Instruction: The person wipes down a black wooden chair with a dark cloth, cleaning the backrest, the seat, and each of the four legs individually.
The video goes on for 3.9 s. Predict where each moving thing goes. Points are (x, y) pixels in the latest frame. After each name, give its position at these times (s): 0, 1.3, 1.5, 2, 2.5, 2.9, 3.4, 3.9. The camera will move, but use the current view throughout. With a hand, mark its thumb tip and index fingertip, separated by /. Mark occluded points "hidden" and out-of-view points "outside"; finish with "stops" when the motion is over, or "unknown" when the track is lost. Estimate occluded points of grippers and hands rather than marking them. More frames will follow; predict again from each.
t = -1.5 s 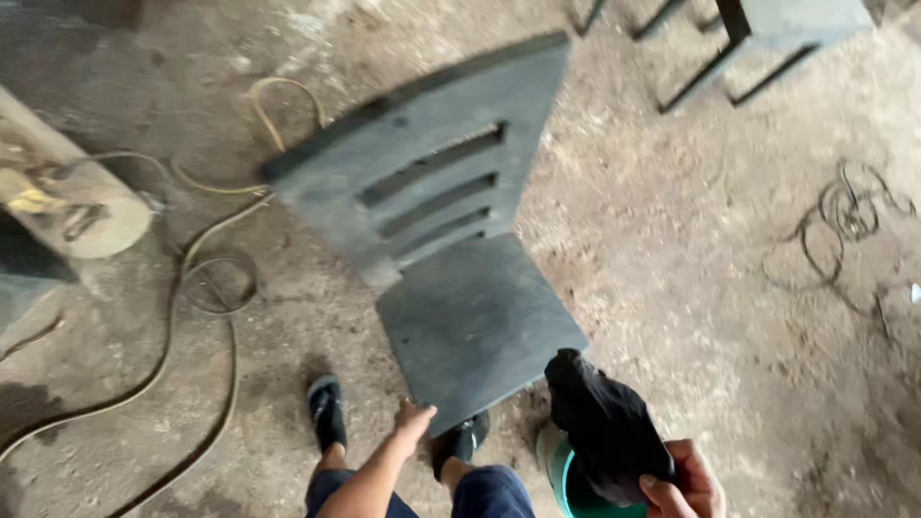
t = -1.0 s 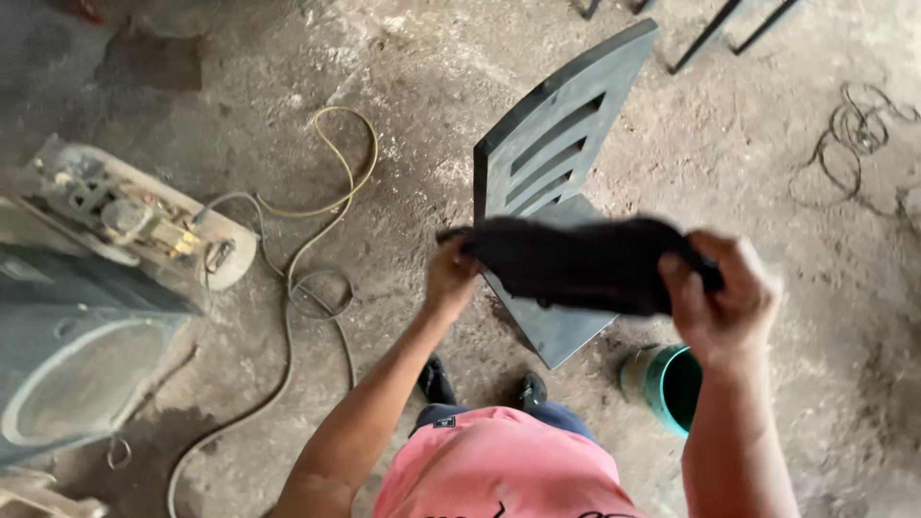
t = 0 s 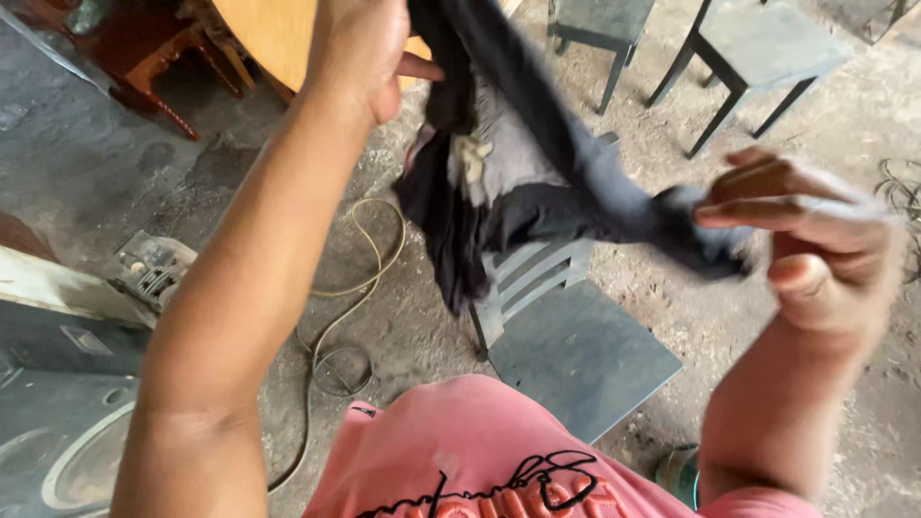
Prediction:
dark cloth: (525, 173) (443, 244) (506, 197) (562, 174) (546, 166) (696, 217) (504, 313) (522, 225)
right hand: (792, 182)/(765, 164) (464, 256)/(455, 220) (550, 184)/(537, 173) (516, 213)/(510, 187) (598, 139)/(594, 122) (696, 183)/(708, 156) (502, 306)/(511, 302) (518, 215)/(539, 201)

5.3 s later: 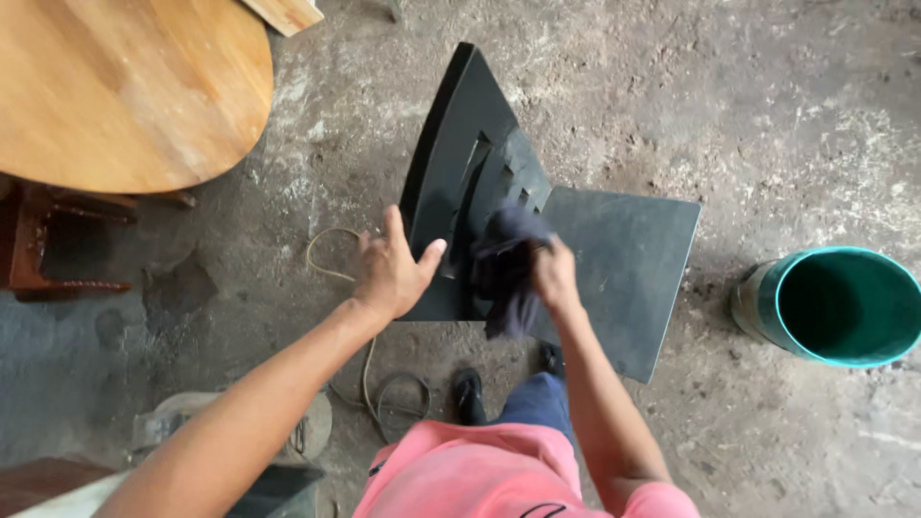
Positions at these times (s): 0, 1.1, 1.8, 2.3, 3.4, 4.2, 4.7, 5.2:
dark cloth: (509, 266) (551, 187) (514, 288) (519, 259) (630, 257) (665, 275) (656, 267) (638, 293)
left hand: (436, 245)/(389, 204) (466, 233)/(416, 187) (456, 239)/(403, 195) (453, 240)/(398, 198) (616, 294)/(597, 272) (645, 236)/(634, 238) (670, 298)/(641, 280) (651, 254)/(634, 253)
right hand: (528, 242)/(525, 223) (554, 166)/(557, 166) (513, 277)/(504, 265) (521, 291)/(489, 251) (669, 254)/(634, 254) (678, 271)/(686, 276) (665, 277)/(690, 265) (662, 262)/(651, 256)

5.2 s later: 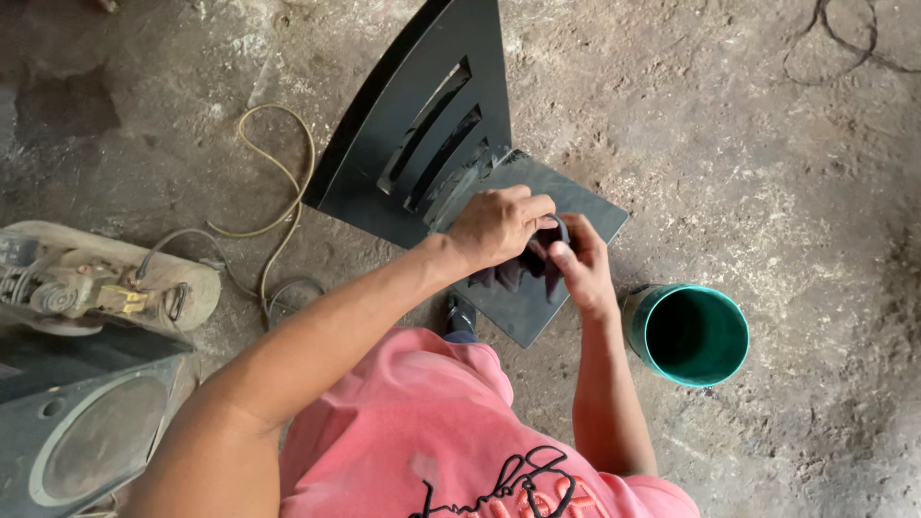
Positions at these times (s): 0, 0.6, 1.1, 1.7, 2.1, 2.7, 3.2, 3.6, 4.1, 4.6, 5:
dark cloth: (530, 255) (465, 214) (459, 223) (474, 184) (473, 187) (462, 162) (434, 219) (457, 210) (475, 205) (453, 211) (508, 187)
left hand: (551, 222)/(538, 217) (410, 132)/(361, 52) (415, 128)/(359, 50) (410, 130)/(355, 54) (408, 130)/(354, 55) (410, 128)/(357, 50) (406, 130)/(357, 55) (408, 131)/(358, 55) (406, 128)/(357, 51) (408, 111)/(351, 51) (407, 111)/(344, 52)
right hand: (560, 236)/(554, 229) (451, 204)/(460, 178) (451, 187)/(439, 177) (482, 138)/(478, 118) (471, 150)/(468, 113) (475, 137)/(461, 130) (412, 211)/(412, 213) (418, 228)/(414, 219) (426, 224)/(422, 212) (424, 230)/(429, 226) (430, 171)/(429, 146)

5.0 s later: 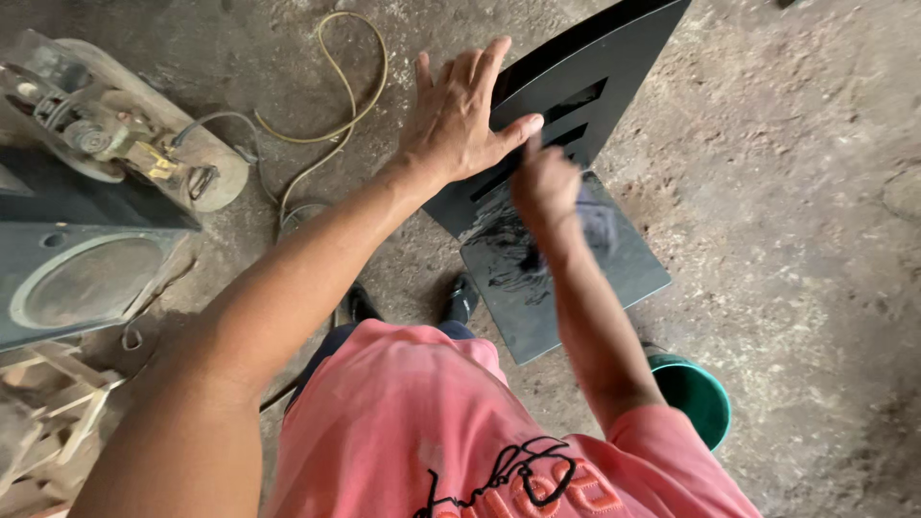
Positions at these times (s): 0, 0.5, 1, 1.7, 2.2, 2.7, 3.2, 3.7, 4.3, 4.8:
dark cloth: (587, 226) (595, 171) (550, 182) (474, 232) (492, 228) (499, 223) (480, 218) (573, 185) (505, 200) (529, 211)
right hand: (517, 177)/(526, 151) (532, 159)/(544, 150) (577, 147)/(596, 99) (490, 218)/(485, 200) (496, 210)/(494, 206) (497, 212)/(497, 210) (485, 215)/(485, 216) (502, 202)/(472, 178) (531, 207)/(497, 178) (546, 165)/(542, 139)

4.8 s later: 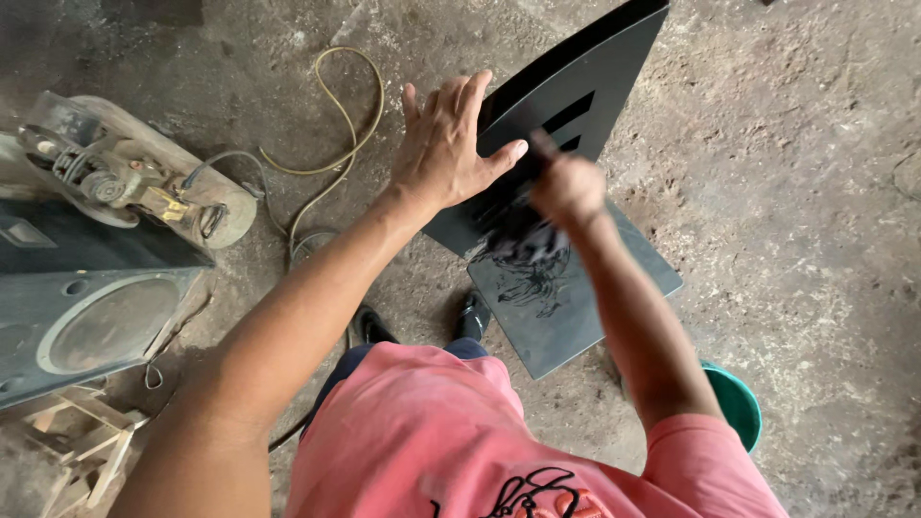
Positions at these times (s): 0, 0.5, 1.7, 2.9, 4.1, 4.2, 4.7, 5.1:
dark cloth: (525, 227) (513, 230) (483, 241) (588, 166) (559, 202) (571, 202) (576, 195) (567, 201)
right hand: (537, 181)/(531, 156) (506, 199)/(503, 170) (499, 193)/(504, 201) (573, 184)/(584, 130) (534, 196)/(542, 179) (514, 216)/(515, 200) (533, 211)/(541, 182) (548, 197)/(557, 180)

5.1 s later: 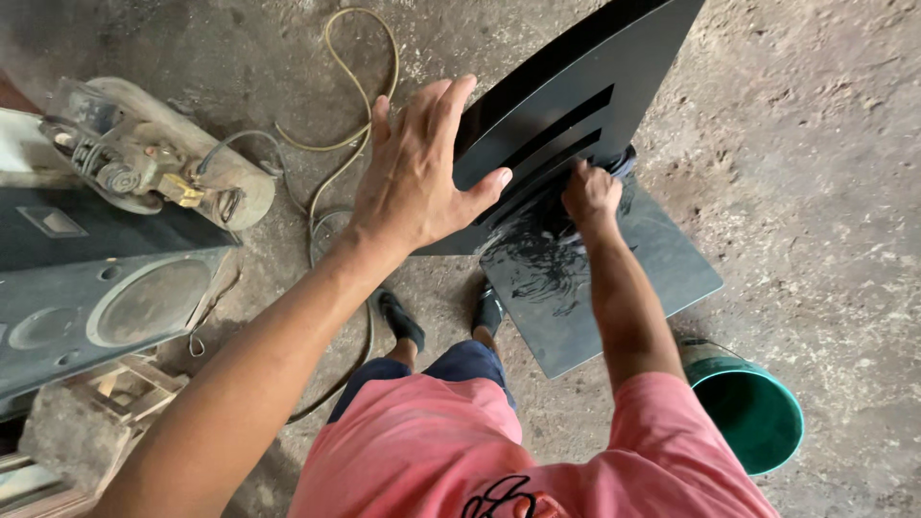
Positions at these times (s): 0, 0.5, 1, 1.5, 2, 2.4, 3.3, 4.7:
dark cloth: (590, 194) (590, 189) (572, 216) (571, 216) (588, 201) (576, 213) (562, 216) (548, 209)
right hand: (568, 189)/(579, 169) (555, 196)/(581, 169) (520, 244)/(506, 224) (510, 246)/(505, 239) (540, 227)/(518, 203) (513, 243)/(510, 221) (492, 232)/(490, 234) (481, 247)/(478, 204)

